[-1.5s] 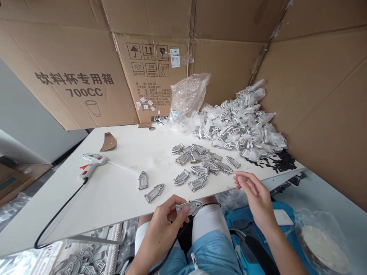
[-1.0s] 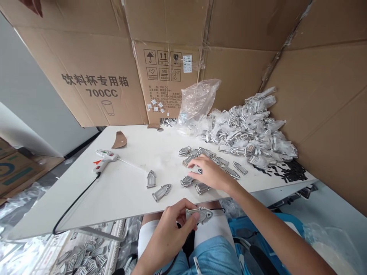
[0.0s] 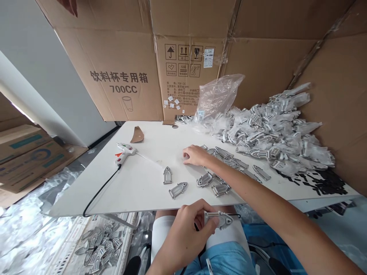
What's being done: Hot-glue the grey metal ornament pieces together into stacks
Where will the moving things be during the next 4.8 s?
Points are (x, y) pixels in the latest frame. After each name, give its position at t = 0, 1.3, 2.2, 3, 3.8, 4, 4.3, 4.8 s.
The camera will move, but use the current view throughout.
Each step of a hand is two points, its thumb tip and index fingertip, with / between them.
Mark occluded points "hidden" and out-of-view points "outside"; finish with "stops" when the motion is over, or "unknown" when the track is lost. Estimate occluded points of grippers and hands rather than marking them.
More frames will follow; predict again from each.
grey metal ornament piece: (219, 219) (211, 214) (209, 213) (211, 215) (202, 208) (203, 208) (198, 205) (195, 199)
left hand: (216, 218)/(218, 219) (208, 212)/(209, 214) (207, 211)/(207, 213) (207, 216)/(208, 216) (199, 207)/(200, 209) (200, 207)/(200, 209) (195, 203)/(196, 206) (193, 197)/(194, 203)
right hand: (185, 163)/(185, 159) (168, 152)/(170, 146) (167, 155)/(170, 150) (165, 150)/(168, 147) (175, 135)/(177, 137) (170, 141)/(176, 141) (168, 137)/(172, 136) (183, 131)/(184, 135)

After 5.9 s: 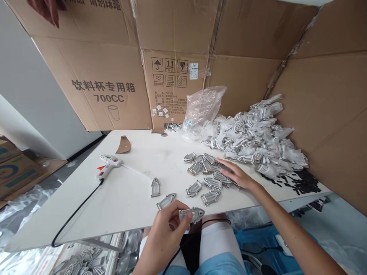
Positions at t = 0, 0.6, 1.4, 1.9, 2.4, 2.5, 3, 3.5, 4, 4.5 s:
grey metal ornament piece: (192, 215) (193, 216) (197, 220) (194, 216) (186, 213) (183, 210) (181, 207) (179, 205) (173, 203) (166, 201)
small pile of grey metal ornaments: (209, 172) (203, 172) (201, 173) (199, 172) (198, 172) (198, 172) (192, 171) (186, 170) (182, 170) (179, 170)
left hand: (193, 209)/(190, 217) (194, 211)/(193, 220) (197, 219)/(196, 223) (193, 215)/(193, 219) (185, 209)/(184, 214) (183, 208)/(182, 211) (180, 204)/(179, 209) (179, 204)/(178, 207) (172, 202)/(172, 206) (166, 199)/(165, 204)
right hand: (222, 171)/(216, 159) (212, 171)/(208, 160) (223, 166)/(223, 164) (208, 175)/(214, 168) (204, 174)/(211, 168) (203, 174)/(210, 168) (198, 173)/(204, 167) (191, 174)/(197, 166) (185, 172)/(192, 166) (196, 153)/(200, 152)

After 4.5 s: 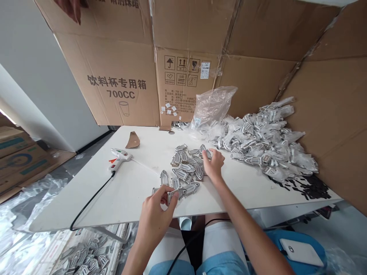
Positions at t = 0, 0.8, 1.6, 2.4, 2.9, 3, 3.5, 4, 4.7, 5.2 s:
grey metal ornament piece: (177, 194) (170, 192) (133, 189) (101, 202) (172, 222) (181, 223) (189, 211) (199, 214) (156, 186) (153, 182)
white hot glue gun: (120, 157) (120, 157) (116, 162) (95, 172) (173, 192) (187, 196) (192, 179) (207, 184) (196, 190) (188, 197)
left hand: (177, 192)/(175, 197) (172, 190)/(170, 195) (130, 188)/(134, 194) (97, 197)/(104, 201) (172, 220)/(172, 222) (182, 220)/(179, 224) (188, 208)/(186, 213) (199, 209)/(199, 214) (156, 183)/(155, 187) (156, 182)/(152, 185)
right hand: (204, 151)/(207, 151) (191, 150)/(191, 145) (125, 168)/(130, 161) (125, 177)/(123, 173) (185, 199)/(186, 192) (197, 202)/(200, 191) (190, 202)/(180, 185) (194, 192)/(183, 182) (183, 196)/(174, 192) (174, 202)/(169, 206)

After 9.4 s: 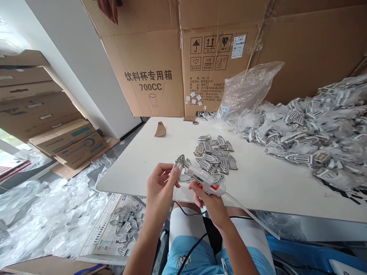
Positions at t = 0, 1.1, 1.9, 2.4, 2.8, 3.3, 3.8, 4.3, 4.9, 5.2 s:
grey metal ornament piece: (179, 165) (178, 164) (179, 163) (179, 163) (179, 163) (178, 162) (176, 162) (176, 162) (173, 161) (162, 166)
left hand: (179, 166)/(177, 171) (180, 168)/(178, 169) (179, 169)/(179, 167) (180, 169)/(179, 167) (178, 169)/(178, 167) (177, 169)/(178, 166) (176, 165)/(176, 165) (175, 163)/(174, 166) (172, 163)/(172, 165) (173, 165)/(164, 158)

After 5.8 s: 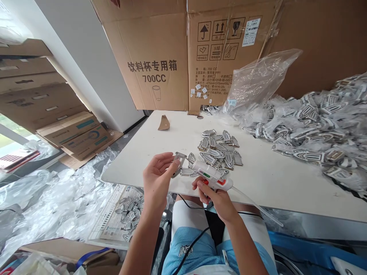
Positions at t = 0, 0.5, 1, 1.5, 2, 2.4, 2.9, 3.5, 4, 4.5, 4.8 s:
left hand: (181, 160)/(173, 156) (184, 162)/(176, 157) (186, 164)/(177, 158) (185, 164)/(177, 159) (185, 164)/(178, 159) (185, 164)/(179, 159) (185, 164)/(178, 159) (184, 164)/(178, 159) (183, 163)/(176, 159) (182, 164)/(181, 161) (182, 163)/(180, 161)
right hand: (198, 181)/(196, 187) (197, 180)/(195, 189) (198, 180)/(197, 189) (198, 180)/(196, 188) (197, 180)/(196, 188) (198, 180)/(196, 188) (197, 179)/(197, 187) (198, 179)/(197, 188) (197, 178)/(192, 181) stops

